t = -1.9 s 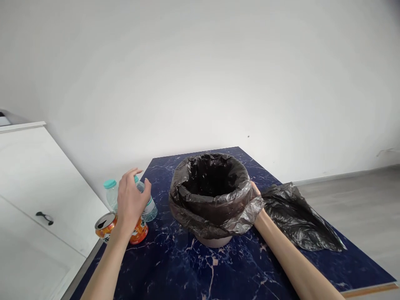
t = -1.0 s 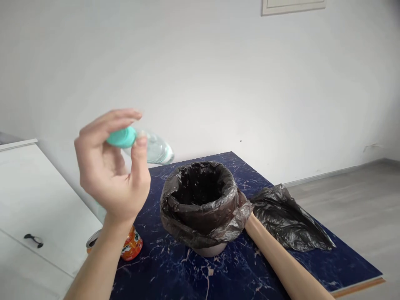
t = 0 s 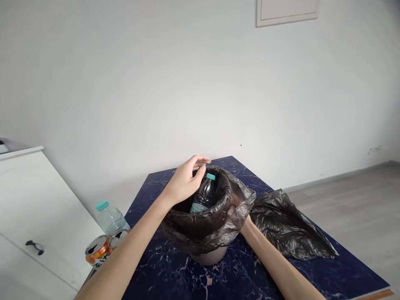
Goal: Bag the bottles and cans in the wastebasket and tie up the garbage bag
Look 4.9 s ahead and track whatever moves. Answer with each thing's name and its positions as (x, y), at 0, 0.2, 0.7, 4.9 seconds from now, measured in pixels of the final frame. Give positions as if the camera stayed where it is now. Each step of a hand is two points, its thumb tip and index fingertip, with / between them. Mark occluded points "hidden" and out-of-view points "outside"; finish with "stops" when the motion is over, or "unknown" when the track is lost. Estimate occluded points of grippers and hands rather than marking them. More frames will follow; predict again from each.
left hand: (207, 167)/(211, 163) (201, 166)/(206, 164) (180, 165)/(185, 168) (147, 157)/(157, 166)

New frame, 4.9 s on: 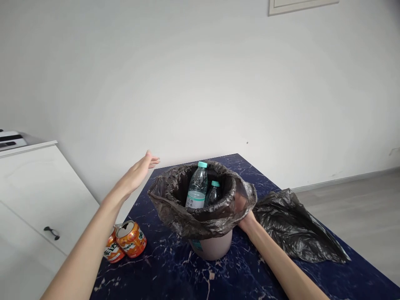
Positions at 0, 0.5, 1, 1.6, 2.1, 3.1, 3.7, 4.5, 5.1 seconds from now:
orange soda can: (132, 239) (135, 230) (137, 223) (169, 153) (209, 186) (198, 199) (193, 205) stops
orange soda can: (113, 249) (113, 249) (113, 249) (113, 249) (113, 249) (113, 249) (113, 249) (108, 232) (175, 169)

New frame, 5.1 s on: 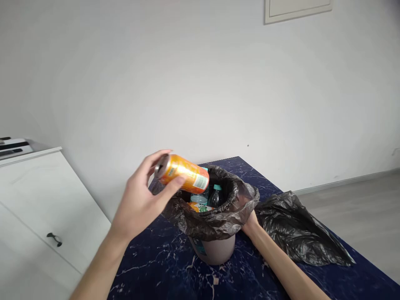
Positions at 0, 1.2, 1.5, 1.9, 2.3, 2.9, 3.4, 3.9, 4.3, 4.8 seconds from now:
orange soda can: (182, 174) (210, 197) (210, 197) (210, 197) (210, 197) (210, 197) (210, 197) hidden hidden hidden
black garbage bag: (209, 217) (210, 216) (208, 216) (206, 214) (201, 192) (196, 180) (201, 203) (203, 193) (207, 195) (201, 196)
left hand: (182, 176)/(171, 155) (177, 174)/(175, 170) (160, 180)/(156, 177) (163, 179)/(161, 172) (150, 170)/(148, 162) (129, 165)/(127, 161) (115, 210)/(103, 209) (137, 189)/(135, 183) (168, 182)/(166, 187) (150, 193)/(153, 194)

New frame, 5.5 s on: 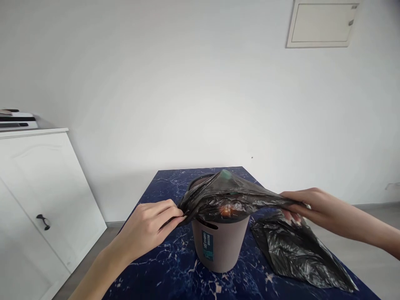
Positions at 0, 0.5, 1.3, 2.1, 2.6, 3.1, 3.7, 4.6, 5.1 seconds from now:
black garbage bag: (224, 197) (231, 185) (237, 190) (228, 198) (226, 193) (227, 188) (231, 183) (228, 193) (228, 196)
left hand: (181, 215)/(186, 221) (231, 191)/(217, 153) (251, 159)/(256, 163) (205, 184)/(188, 185) (202, 166)/(191, 175) (211, 145)/(200, 146) (240, 187)/(229, 161) (211, 160)/(221, 168) (204, 152)/(206, 168)
right hand: (280, 206)/(278, 210) (275, 165)/(284, 184) (232, 190)/(226, 172) (261, 150)/(265, 173) (254, 142)/(256, 164) (225, 171)/(222, 159) (224, 173)/(227, 177) (246, 145)/(238, 159) (245, 141)/(250, 162)

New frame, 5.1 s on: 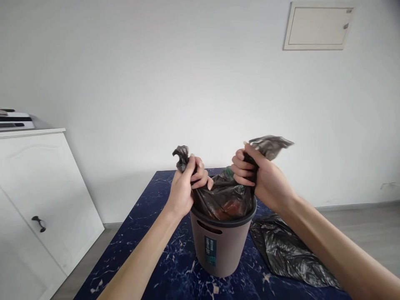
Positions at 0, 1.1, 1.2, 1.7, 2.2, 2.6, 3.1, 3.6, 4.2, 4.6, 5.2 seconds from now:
black garbage bag: (224, 197) (226, 193) (242, 182) (231, 194) (239, 189) (236, 198) (238, 199) (231, 204) (225, 205) (220, 203) (220, 206)
left hand: (201, 154)/(202, 169) (229, 182)/(230, 185) (243, 186)/(238, 188) (229, 204)/(206, 166) (241, 189)/(233, 182) (231, 182)/(237, 188) (234, 189)/(240, 191) (241, 180)/(241, 184) (224, 179)/(223, 187) (206, 179)/(199, 189) (192, 185)/(186, 196)
right hand: (240, 143)/(246, 163) (212, 210)/(214, 201) (206, 207)/(210, 207) unknown

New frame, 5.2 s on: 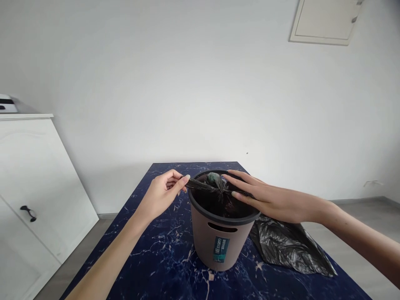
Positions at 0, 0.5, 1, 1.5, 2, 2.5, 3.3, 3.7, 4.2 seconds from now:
black garbage bag: (220, 197) (214, 198) (213, 201) (213, 197) (231, 168) (299, 152) (260, 178) (261, 182) (262, 186)
left hand: (191, 176)/(184, 187) (160, 169)/(172, 179) (166, 192)/(170, 202) (175, 210)/(178, 223) (180, 214)/(181, 227) (182, 216)/(183, 229) stops
right hand: (235, 196)/(221, 176) (214, 199)/(216, 190) (209, 195)/(227, 195) (218, 185)/(226, 188) (251, 129)/(259, 129) (327, 121)/(347, 125) (267, 169)/(267, 170) (268, 173)/(267, 175) (272, 183)/(274, 184)

